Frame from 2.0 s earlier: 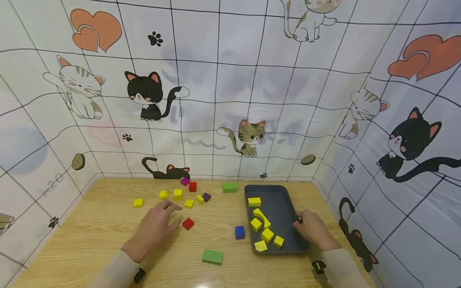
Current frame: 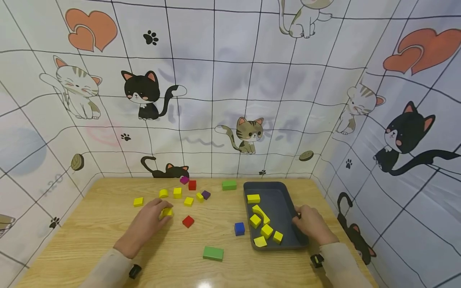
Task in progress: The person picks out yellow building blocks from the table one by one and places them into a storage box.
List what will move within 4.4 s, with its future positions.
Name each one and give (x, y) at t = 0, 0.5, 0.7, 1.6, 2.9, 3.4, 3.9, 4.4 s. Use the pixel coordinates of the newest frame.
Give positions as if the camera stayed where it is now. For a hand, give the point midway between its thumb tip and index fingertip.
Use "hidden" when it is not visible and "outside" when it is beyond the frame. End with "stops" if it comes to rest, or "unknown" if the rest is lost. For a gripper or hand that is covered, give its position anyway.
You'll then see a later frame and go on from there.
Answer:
yellow cube block: (167, 212) (186, 209) (198, 208) (257, 212) (285, 225) stops
left hand: (174, 214) (193, 211) (205, 210) (264, 215) (286, 221) (269, 208) (234, 201) (211, 199)

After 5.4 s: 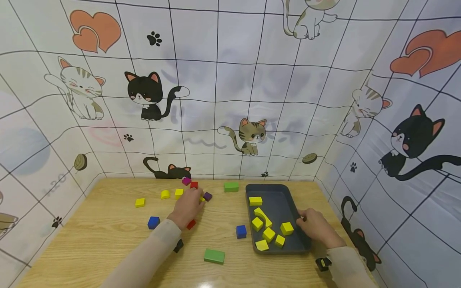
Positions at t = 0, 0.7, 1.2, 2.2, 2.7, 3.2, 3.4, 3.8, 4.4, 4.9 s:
small yellow block: (202, 198) (207, 198) (222, 198) (252, 206) (253, 208) (255, 213) stops
left hand: (207, 201) (213, 200) (227, 199) (257, 207) (258, 208) (253, 207) (247, 206) (229, 200) (199, 194) (195, 195)

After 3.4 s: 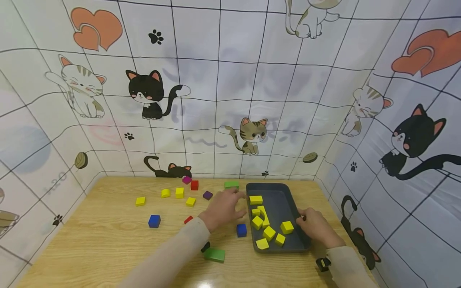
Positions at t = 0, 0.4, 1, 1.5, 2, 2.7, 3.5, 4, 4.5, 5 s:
yellow cube block: (179, 192) (179, 192) hidden hidden (185, 194) (190, 191) (234, 196) (261, 204) (275, 215) (277, 226)
left hand: (248, 205) (230, 199) (200, 193) (196, 194) (194, 196) (196, 191) (241, 197) (266, 206) (280, 216) (283, 219)

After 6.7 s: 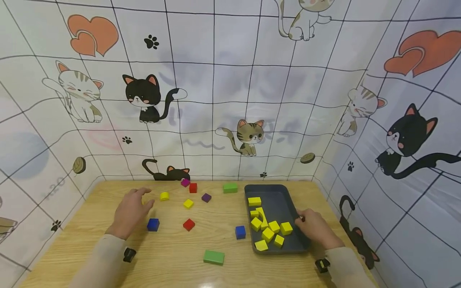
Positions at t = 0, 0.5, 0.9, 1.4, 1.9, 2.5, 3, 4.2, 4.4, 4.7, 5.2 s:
flat yellow square block: (139, 204) (139, 203) (139, 203) (139, 204) (140, 203) (153, 198) (175, 196) (251, 201) (263, 204) (274, 210) (272, 214)
left hand: (155, 196) (145, 203) (145, 204) (145, 205) (145, 203) (160, 199) (183, 197) (256, 202) (268, 206) (279, 210) (277, 211)

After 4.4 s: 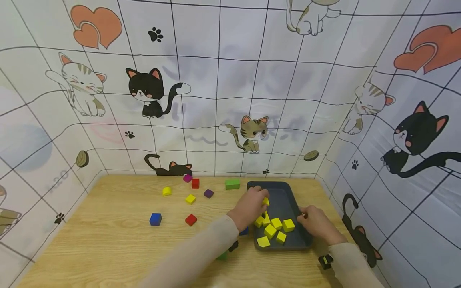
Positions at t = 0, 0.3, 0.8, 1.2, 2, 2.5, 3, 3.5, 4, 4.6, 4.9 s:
flat yellow square block: (266, 202) (277, 207) (274, 211) stops
rounded yellow block: (166, 191) (166, 191) (166, 191) (166, 191) (166, 191) (168, 191) (169, 191) (168, 195) (169, 196) (171, 194) (176, 193)
left hand: (271, 203) (282, 208) (280, 209) (266, 202) (214, 189) (188, 188) (175, 193) (173, 197) (173, 198) (176, 196) (181, 195)

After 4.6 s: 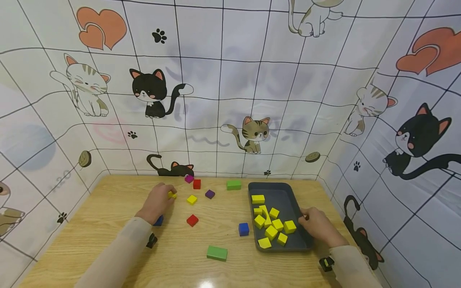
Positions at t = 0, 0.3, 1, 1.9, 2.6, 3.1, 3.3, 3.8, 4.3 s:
rounded yellow block: (172, 194) (178, 193) (196, 190) (239, 190) (269, 197) (275, 200) (273, 201) (269, 204) (269, 204)
left hand: (177, 196) (182, 195) (202, 192) (245, 193) (273, 199) (279, 201) (279, 202) (266, 198) (237, 192)

